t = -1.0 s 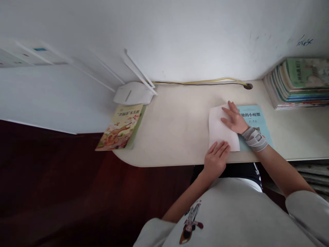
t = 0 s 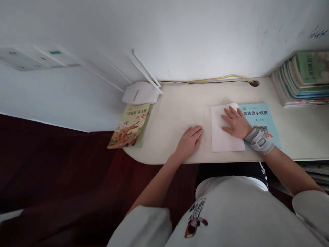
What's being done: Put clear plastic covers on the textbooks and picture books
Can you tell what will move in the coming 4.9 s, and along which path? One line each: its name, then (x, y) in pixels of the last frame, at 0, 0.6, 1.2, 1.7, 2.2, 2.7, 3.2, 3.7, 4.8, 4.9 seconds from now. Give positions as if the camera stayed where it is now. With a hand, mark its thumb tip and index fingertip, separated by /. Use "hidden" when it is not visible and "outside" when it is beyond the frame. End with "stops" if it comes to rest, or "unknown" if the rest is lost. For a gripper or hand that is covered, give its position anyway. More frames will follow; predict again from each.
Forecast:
blue picture book: (244, 127) (244, 128) (244, 128) (245, 130) (263, 136) (251, 136) (249, 135) (238, 125) stops
clear plastic book cover: (207, 128) (219, 129) (205, 127) (222, 126) (258, 135) (248, 135) (247, 132) (235, 124) stops
left hand: (201, 137)/(204, 131) (242, 151)/(245, 142) (200, 130)/(194, 129) unknown
right hand: (222, 127)/(221, 115) (229, 114)/(231, 105) (222, 120)/(229, 108) (241, 137)/(236, 122) (289, 141)/(270, 123) (275, 135)/(287, 125) (273, 121)/(272, 121) (257, 108)/(255, 106) (239, 123)/(241, 111) (245, 121)/(247, 109)

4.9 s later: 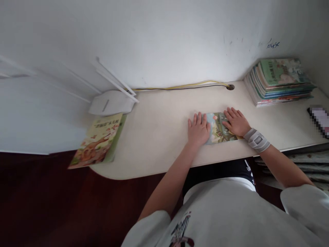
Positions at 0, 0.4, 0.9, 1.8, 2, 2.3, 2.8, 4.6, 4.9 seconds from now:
blue picture book: (218, 128) (219, 128) (215, 128) (219, 127) (220, 127) (219, 128) (220, 131) (286, 69) (278, 72)
clear plastic book cover: (218, 126) (219, 126) (215, 127) (218, 127) (219, 126) (219, 127) (220, 130) (284, 71) (276, 73)
left hand: (209, 124)/(206, 115) (219, 122)/(216, 113) (205, 122)/(193, 115) (200, 116)/(199, 116) (199, 112)/(199, 117) (198, 116)/(196, 117) (200, 116)/(201, 117) (223, 132)/(225, 133) (222, 132)/(225, 133)
right hand: (223, 122)/(225, 111) (219, 115)/(219, 109) (224, 120)/(226, 111) (233, 112)/(230, 112) (238, 105)/(238, 109) (232, 109)/(237, 113) (234, 113)/(234, 114) (314, 68)/(308, 73) (301, 70)/(299, 73)

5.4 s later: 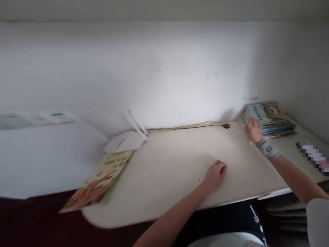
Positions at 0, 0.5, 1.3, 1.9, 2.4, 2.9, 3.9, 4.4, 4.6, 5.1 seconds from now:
yellow picture book: (100, 180) (100, 180) (100, 180) (100, 180) (106, 178) (105, 180) (198, 158) (197, 155) (200, 153) (200, 159)
clear plastic book cover: hidden hidden (208, 143) (207, 163) (208, 162) (208, 159) (224, 156) (229, 156) stops
left hand: (223, 169)/(227, 170) (179, 151)/(176, 145) (201, 156)/(205, 149) (178, 174)/(177, 162) (127, 175)/(115, 173) (89, 198)/(93, 194) (185, 160)/(183, 153) (181, 162)/(186, 157) (202, 168)/(194, 152) (210, 166)/(214, 152)
right hand: (245, 127)/(245, 121) (223, 147)/(222, 142) (215, 161)/(224, 142) (234, 179)/(231, 167) (239, 175)/(235, 163) (238, 175)/(235, 164) (237, 175)/(235, 163) (279, 160)/(280, 154) (313, 161)/(319, 158) (267, 159)/(267, 152)

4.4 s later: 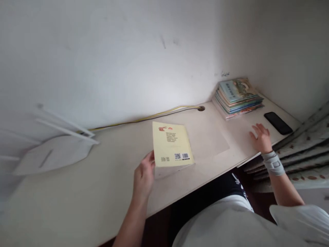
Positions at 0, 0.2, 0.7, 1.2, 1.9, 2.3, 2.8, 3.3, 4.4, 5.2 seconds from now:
yellow picture book: (172, 145) (177, 142) (179, 149) (182, 144) (187, 147) (185, 151) (185, 151) (187, 149) (187, 152) (191, 149)
clear plastic book cover: (205, 141) (205, 141) (205, 141) (208, 137) (210, 133) (209, 135) (209, 135) (210, 135) (209, 138) (221, 136)
left hand: (150, 158)/(158, 151) (178, 158)/(165, 143) (188, 153)/(189, 139) (205, 150)/(208, 143) (211, 152)/(212, 144) (212, 152)/(211, 145) (216, 155)/(215, 148) (195, 128)/(195, 124) (157, 149)/(159, 144) (155, 172)/(157, 162)
right hand: (251, 133)/(252, 127) (275, 128)/(279, 125) (242, 134)/(242, 128) (215, 148)/(213, 137) (216, 145)/(214, 135) (216, 145)/(212, 138) (216, 145)/(213, 136) (214, 147)/(211, 139) (212, 149)/(209, 139) (192, 175)/(188, 152)

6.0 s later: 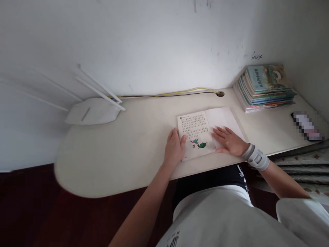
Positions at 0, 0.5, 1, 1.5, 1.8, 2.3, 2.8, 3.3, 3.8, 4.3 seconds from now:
yellow picture book: (209, 133) (210, 132) (211, 131) (212, 131) (211, 131) (213, 131) (212, 131) (213, 128) (229, 126) (227, 127)
clear plastic book cover: (236, 127) hidden hidden hidden hidden hidden hidden hidden hidden (188, 129)
left hand: (184, 136)/(180, 129) (185, 137)/(181, 130) (186, 137)/(182, 131) (187, 138)/(184, 136) (189, 139)/(183, 136) (190, 140)/(184, 136) (190, 137)/(188, 135) (232, 146)/(228, 129) (223, 140)/(217, 119) (221, 150)/(213, 132)
right hand: (216, 150)/(213, 132) (229, 140)/(231, 125) (230, 139)/(232, 125) (224, 145)/(224, 129) (223, 150)/(220, 132) (223, 150)/(221, 133) (210, 152)/(215, 135) (250, 116)/(239, 114) (247, 128)/(243, 122) (239, 133)/(240, 125)

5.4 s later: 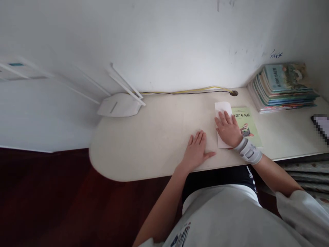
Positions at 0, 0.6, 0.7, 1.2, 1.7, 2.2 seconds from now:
right hand: (217, 128)/(214, 118) (209, 129)/(208, 121) (210, 127)/(209, 116) (214, 122)/(216, 106) (215, 123)/(217, 111) (213, 120)/(215, 108)

